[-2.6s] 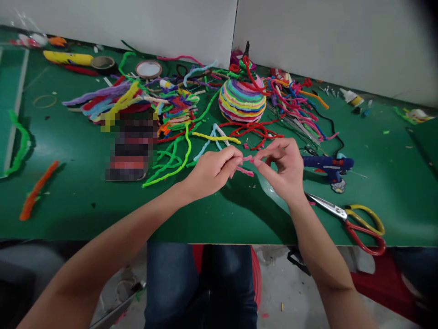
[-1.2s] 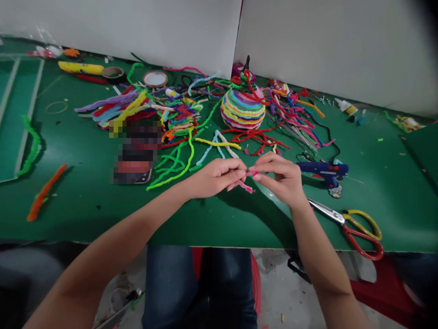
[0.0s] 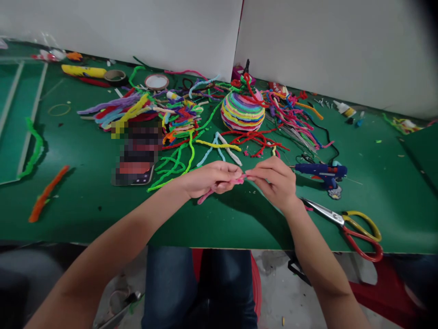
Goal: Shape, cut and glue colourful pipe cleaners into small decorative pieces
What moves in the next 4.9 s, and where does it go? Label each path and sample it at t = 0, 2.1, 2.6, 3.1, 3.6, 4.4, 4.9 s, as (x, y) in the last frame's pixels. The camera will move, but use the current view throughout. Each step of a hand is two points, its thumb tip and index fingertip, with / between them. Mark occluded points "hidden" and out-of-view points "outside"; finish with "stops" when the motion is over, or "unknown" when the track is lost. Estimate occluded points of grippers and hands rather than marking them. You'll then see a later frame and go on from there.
light pink pipe cleaner: (226, 185) (149, 107) hidden hidden hidden hidden hidden
left hand: (244, 182)/(235, 183) (138, 93)/(152, 107) (132, 115)/(142, 116) (132, 129)/(147, 132) (124, 126)/(144, 135) (138, 133)/(154, 138) (131, 145)/(134, 141)
right hand: (248, 177)/(242, 176) (246, 175)/(246, 152) (245, 173)/(239, 161) (244, 173)/(238, 161) (244, 173)/(237, 164) stops

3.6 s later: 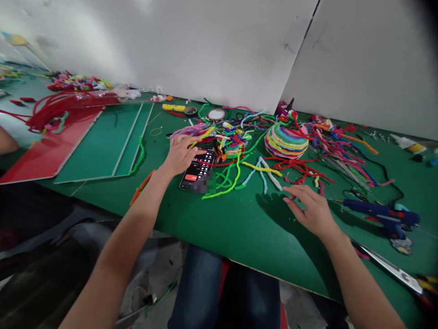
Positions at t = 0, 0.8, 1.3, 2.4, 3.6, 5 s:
yellow pipe cleaner: (261, 169) (261, 169) (261, 169) (261, 169) (261, 169) (285, 178)
dark pink pipe cleaner: (363, 256) (363, 256) (363, 256) (333, 237) (365, 305) (295, 217)
left hand: (196, 148)/(204, 155) (203, 154)/(210, 158) (195, 161)/(197, 158) (266, 176)/(272, 170) (258, 164)/(266, 161) (280, 179)/(280, 181)
right hand: (286, 200)/(281, 190) (286, 201)/(281, 190) (286, 200)/(281, 192) (337, 180)/(339, 174) (360, 261)/(360, 250) (293, 182)/(295, 181)

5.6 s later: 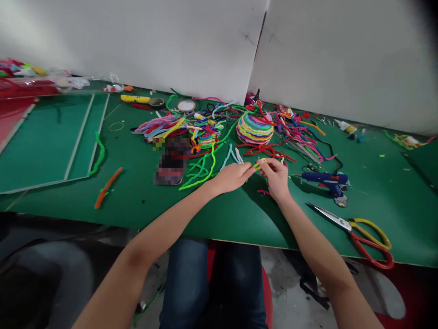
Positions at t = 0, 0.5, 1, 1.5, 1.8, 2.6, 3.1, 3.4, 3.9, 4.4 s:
yellow pipe cleaner: (257, 165) (252, 167) (237, 172) (232, 171) (234, 174) (248, 168) (246, 173) (249, 173) (248, 174) (247, 171)
left hand: (255, 170)/(250, 176) (250, 171)/(244, 170) (164, 174)/(170, 167) (168, 176)/(175, 166) (164, 174)/(167, 169) (246, 176)/(247, 181) (246, 177)/(244, 185) (247, 179)/(243, 188) (249, 180)/(244, 190) (246, 177)/(242, 184)
right hand: (259, 161)/(259, 162) (265, 158)/(266, 159) (256, 162)/(256, 163) (254, 162)/(255, 163) (253, 163)/(254, 165) (255, 169)/(256, 162) (253, 170)/(257, 166) (251, 179)/(250, 161) (248, 177)/(250, 178) (255, 168)/(248, 172)

